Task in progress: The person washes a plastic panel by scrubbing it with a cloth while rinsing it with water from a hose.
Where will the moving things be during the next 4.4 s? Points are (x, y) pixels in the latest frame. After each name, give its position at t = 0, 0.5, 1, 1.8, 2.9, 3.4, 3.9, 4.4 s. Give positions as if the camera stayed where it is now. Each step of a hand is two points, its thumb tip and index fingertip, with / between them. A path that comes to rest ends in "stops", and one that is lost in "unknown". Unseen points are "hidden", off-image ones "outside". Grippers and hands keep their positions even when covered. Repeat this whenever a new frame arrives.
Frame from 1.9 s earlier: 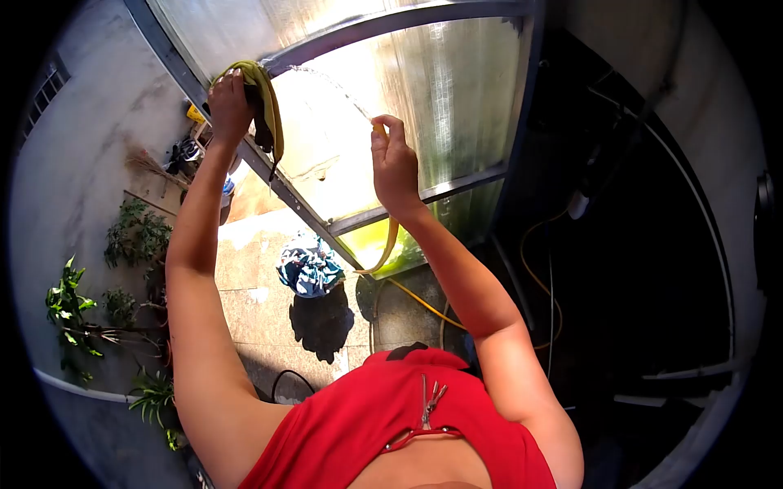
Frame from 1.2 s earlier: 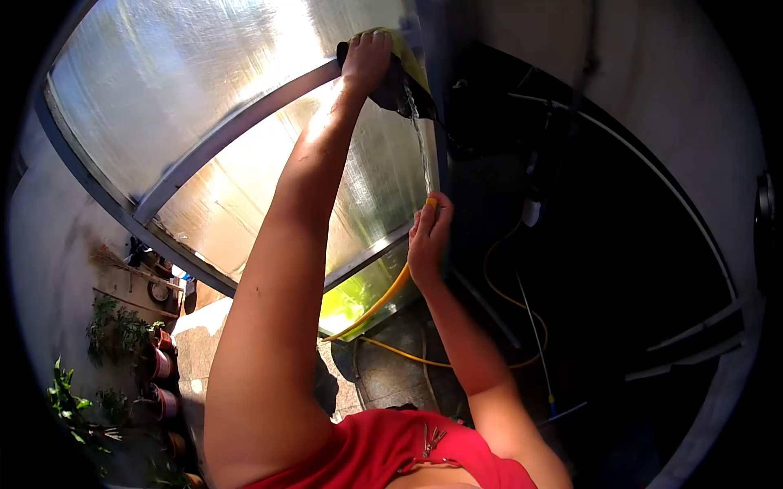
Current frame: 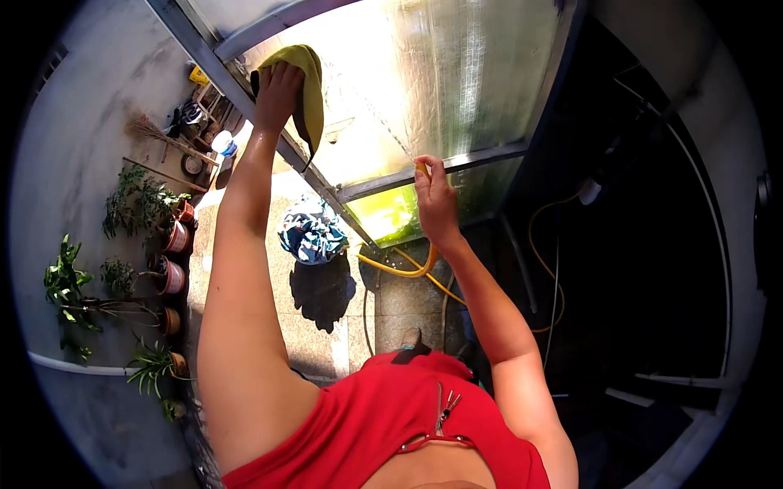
yellow and black cloth: (297, 86) (325, 111) (366, 102) (383, 179) (378, 182) (494, 156) stops
yellow garden hose: (429, 263) (410, 265) (419, 261) (422, 274) (440, 277) (473, 272) (495, 244) (488, 244)
left hand: (291, 87)/(301, 68) (317, 116)/(323, 98) (357, 105)/(361, 90) (386, 197)/(389, 182) (371, 195)/(383, 186) (485, 166)/(501, 160) (501, 165)/(510, 161) (499, 168)/(508, 163)
right hand: (421, 171)/(422, 162) (405, 188)/(407, 180) (431, 194)/(432, 187) (431, 232)/(432, 226) (456, 237)/(457, 233) (492, 240)/(492, 235) (502, 214)/(506, 212) (463, 212)/(476, 198)

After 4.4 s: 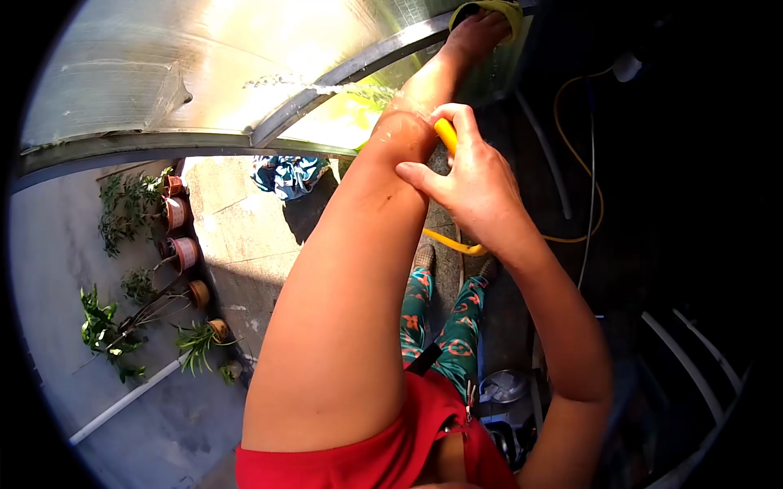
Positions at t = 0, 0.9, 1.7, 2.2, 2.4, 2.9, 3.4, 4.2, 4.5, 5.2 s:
yellow and black cloth: (492, 17) (369, 69) (486, 19) (297, 115) (328, 102) (321, 103) (199, 54) (107, 29) hidden hidden
yellow garden hose: (471, 249) (508, 246) (482, 226) (468, 263) (464, 268) (402, 250) (319, 321) (326, 381) (329, 374) (504, 383)
left hand: (497, 39)/(512, 28) (353, 92)/(373, 69) (470, 37)/(492, 27) (289, 139)/(305, 124) (317, 123)/(332, 109) (326, 114)/(332, 99) (193, 91)/(198, 69) (112, 44)/(106, 19) unknown
right hand: (406, 178)/(438, 128) (533, 130)/(536, 129) (504, 148)/(512, 142) (429, 205)/(437, 196) (423, 215)/(431, 207) (417, 224)/(426, 214) (305, 224)/(314, 205) (240, 228)/(259, 184) (275, 199)/(296, 156) (671, 179)/(663, 155)

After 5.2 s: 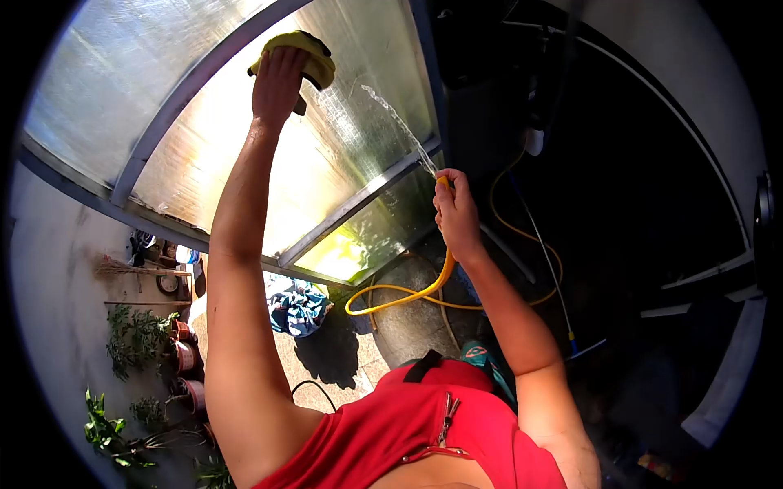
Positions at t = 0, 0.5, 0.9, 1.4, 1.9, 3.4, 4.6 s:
yellow and black cloth: (301, 59) (379, 107) (420, 5) (428, 93) outside (215, 7) (85, 159)
yellow garden hose: (443, 278) (497, 234) (514, 229) (527, 242) (520, 231) (387, 177) (294, 238)
metal-framed translucent plastic door panel: (306, 141) (306, 141) (306, 141) (306, 141) (306, 141) (275, 139) (291, 141)
left hand: (297, 74)/(304, 51) (386, 114)/(387, 104) (411, 15)/outside (438, 101)/(439, 91) outside (208, 30)/(210, 1) (81, 152)/(68, 165)
right hand: (438, 184)/(436, 182) (486, 165)/(482, 161) (511, 160)/(508, 156) (524, 186)/(521, 184) (510, 162)/(504, 158) (304, 57)/(299, 53) (237, 183)/(237, 181)

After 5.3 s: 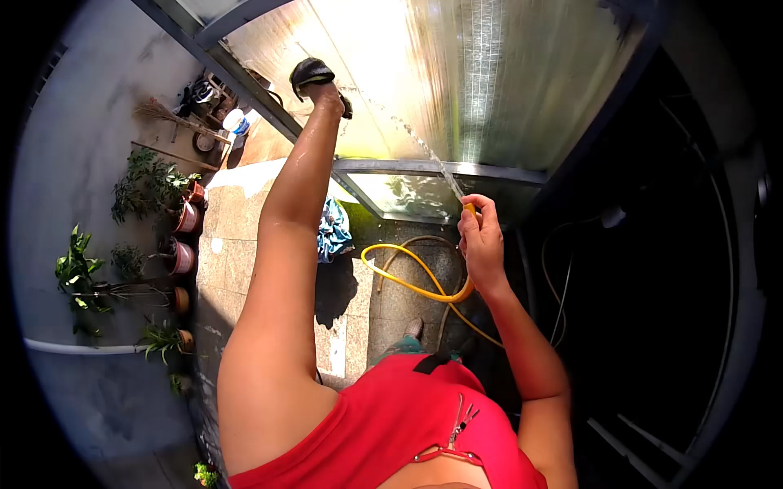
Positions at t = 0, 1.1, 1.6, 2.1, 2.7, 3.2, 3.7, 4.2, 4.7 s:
yellow and black cloth: (317, 81) (313, 116) (298, 131) (288, 110) (275, 83) (320, 123) (334, 139) (305, 133) (275, 36)
yellow garden hose: (462, 295) (435, 311) (417, 306) (420, 310) (423, 314) (435, 325) (452, 328) (424, 318) (459, 279)
metal-framed translucent plastic door panel: (440, 79) (435, 107) (423, 127) (424, 114) (425, 99) (428, 90) (429, 89) (428, 75) (433, 65)
left hand: (316, 65)/(315, 66) (307, 109)/(305, 103) (315, 105)/(315, 107) unknown
right hand: (465, 213)/(463, 205) (438, 247)/(437, 241) (419, 251)/(420, 246) unknown

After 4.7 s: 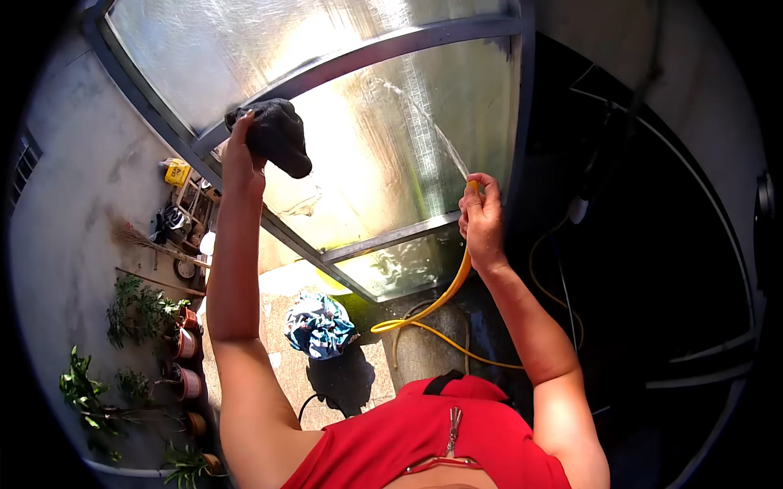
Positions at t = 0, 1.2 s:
yellow and black cloth: (274, 134) outside
yellow garden hose: (460, 276) (550, 226)
left hand: (251, 115)/(259, 113) outside
right hand: (468, 189)/(466, 183) (549, 133)/(544, 130)

